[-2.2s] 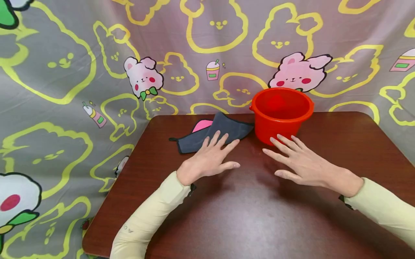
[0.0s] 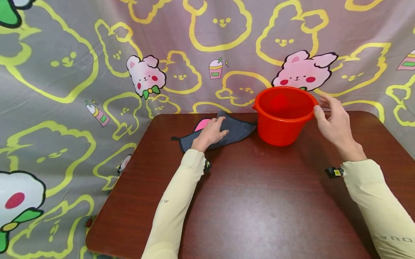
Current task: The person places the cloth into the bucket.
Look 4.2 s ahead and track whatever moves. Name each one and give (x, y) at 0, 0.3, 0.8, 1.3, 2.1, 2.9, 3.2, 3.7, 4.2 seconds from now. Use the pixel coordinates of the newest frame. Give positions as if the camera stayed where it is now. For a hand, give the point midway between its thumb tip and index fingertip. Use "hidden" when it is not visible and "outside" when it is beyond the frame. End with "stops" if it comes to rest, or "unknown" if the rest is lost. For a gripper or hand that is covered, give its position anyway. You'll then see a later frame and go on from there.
dark gray and pink cloth: (220, 132) (220, 132) (220, 132) (219, 129) (221, 127) (227, 121) (231, 111) (238, 95) (257, 82)
left hand: (227, 125) (227, 129) (224, 136) (219, 132) (217, 117) (218, 102) (220, 92) (222, 75) (241, 64)

